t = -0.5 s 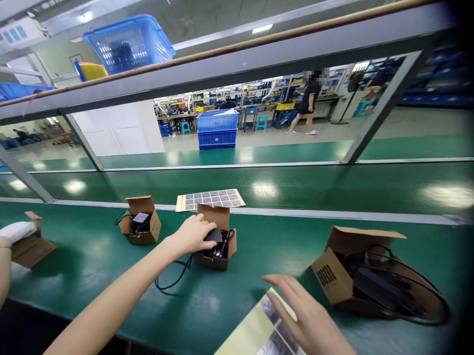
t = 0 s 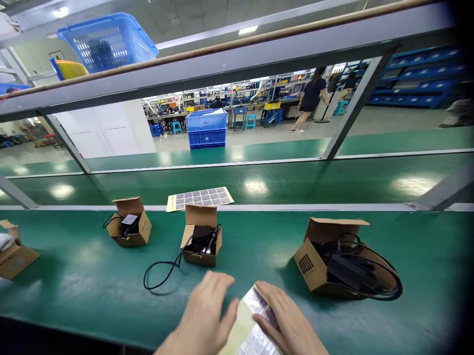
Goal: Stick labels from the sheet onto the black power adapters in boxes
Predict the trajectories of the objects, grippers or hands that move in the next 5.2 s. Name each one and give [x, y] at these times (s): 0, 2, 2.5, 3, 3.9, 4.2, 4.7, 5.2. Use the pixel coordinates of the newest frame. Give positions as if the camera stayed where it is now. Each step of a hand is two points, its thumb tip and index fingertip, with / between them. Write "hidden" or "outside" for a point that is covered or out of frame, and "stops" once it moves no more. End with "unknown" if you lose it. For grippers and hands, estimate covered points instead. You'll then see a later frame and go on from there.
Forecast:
yellow label sheet: [250, 327] [239, 329] [244, 307] stops
black power adapter: [202, 236] [202, 236] [207, 234] [201, 225] [209, 249] stops
silver printed label: hidden [251, 298] [257, 274] [263, 252] [207, 247] stops
left hand: [231, 295]/[234, 278] [251, 283]/[252, 287] [220, 244]/[214, 235] [203, 235]/[202, 221] [211, 262]/[202, 239] [211, 262]/[202, 239] stops
right hand: [257, 312]/[254, 286] [261, 297]/[255, 292] unknown

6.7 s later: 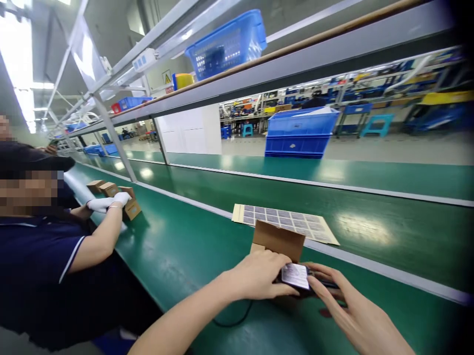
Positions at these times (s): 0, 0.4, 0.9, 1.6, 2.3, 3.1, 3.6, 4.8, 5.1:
small cardboard box: [276, 256] [206, 225] [182, 220] stops
black power adapter: [295, 277] [211, 224] [180, 217] stops
small cardboard box: outside outside outside outside [324, 293] stops
black power adapter: hidden hidden hidden hidden [391, 274] [396, 269] [351, 264] [320, 276] [320, 276]
left hand: [303, 300]/[294, 270] [214, 233]/[214, 229] [264, 246]/[264, 230] outside [313, 223]/[307, 251] [326, 252]/[308, 233] [333, 277]/[321, 235] unknown
right hand: [307, 276]/[303, 265] [291, 277]/[280, 263] unknown

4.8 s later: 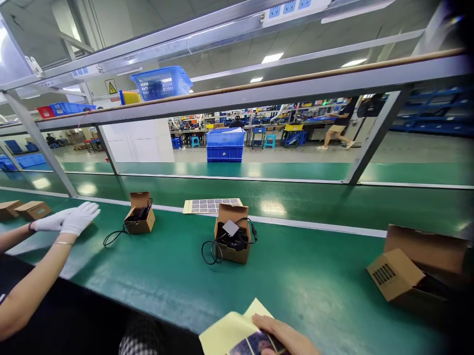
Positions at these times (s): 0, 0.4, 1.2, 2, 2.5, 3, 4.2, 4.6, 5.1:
yellow label sheet: [239, 311] [235, 311] [232, 309] [246, 299] [247, 284] stops
black power adapter: [231, 228] [231, 228] [231, 228] [231, 228] [231, 228] [224, 212] [238, 241] stops
silver printed label: hidden hidden [249, 304] [253, 291] hidden hidden [242, 245] stops

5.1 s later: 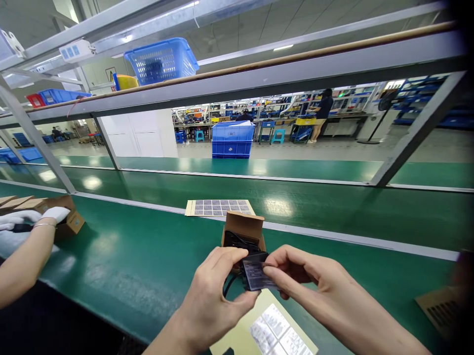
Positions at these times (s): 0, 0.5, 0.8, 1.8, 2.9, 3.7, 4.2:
yellow label sheet: [265, 328] [265, 328] [265, 328] [265, 328] [265, 328] [249, 337] [248, 350]
black power adapter: [256, 270] [254, 271] [264, 269] [246, 234] [146, 220] stops
silver printed label: [258, 274] [255, 271] [264, 269] [246, 233] [145, 217] stops
small cardboard box: [446, 306] [446, 306] [446, 306] [446, 306] [364, 264] [230, 248] [230, 248]
left hand: [249, 288]/[253, 258] [249, 283]/[254, 255] [254, 283]/[263, 255] [244, 244]/[244, 225] unknown
right hand: [263, 266]/[270, 281] [263, 264]/[269, 268] [259, 258]/[253, 255] [345, 252]/[317, 255] [336, 259]/[338, 268] [275, 347]/[270, 318] [261, 344]/[258, 329]

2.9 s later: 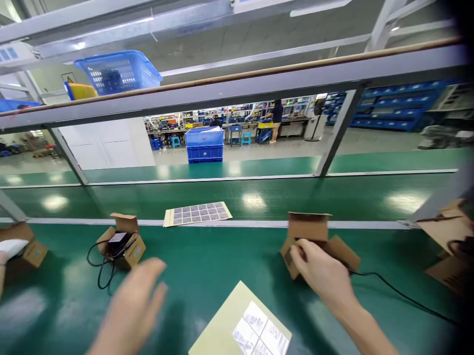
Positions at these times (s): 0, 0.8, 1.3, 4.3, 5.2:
yellow label sheet: [241, 325] [233, 341] [232, 353] [234, 345] [229, 326]
small cardboard box: [315, 248] [208, 256] stops
right hand: [295, 248]/[298, 256] [256, 347]/[249, 319] [243, 349]/[240, 334] unknown

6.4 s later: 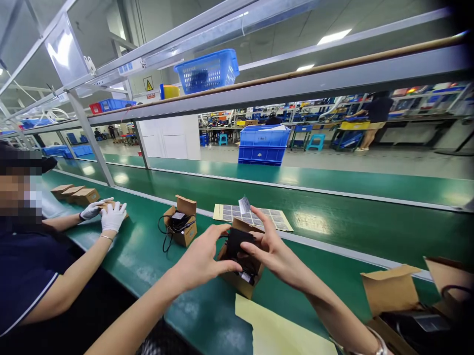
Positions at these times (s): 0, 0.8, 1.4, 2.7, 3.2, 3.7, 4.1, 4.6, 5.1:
yellow label sheet: [278, 332] [278, 332] [278, 332] [278, 332] [278, 332] [262, 330] [272, 344] outside outside
small cardboard box: [243, 268] [243, 268] [243, 268] [243, 268] [247, 257] [182, 221] [171, 221] stops
black power adapter: [241, 247] [247, 267] [255, 277] [259, 274] [238, 257] [179, 222] [169, 223] stops
silver printed label: [244, 206] [263, 272] [258, 282] [259, 274] [238, 255] [179, 221] [167, 221] stops
left hand: [238, 257]/[229, 229] [249, 284]/[244, 255] [259, 298]/[250, 262] [258, 292]/[253, 258] [238, 264]/[235, 250] [179, 225]/[179, 214] [262, 321]/[271, 298] outside/[291, 345] outside
right hand: [246, 240]/[251, 209] [271, 256]/[272, 266] [265, 266]/[267, 280] [265, 257]/[249, 259] [292, 278]/[284, 270] [283, 340]/[293, 315] outside/[297, 345] outside outside

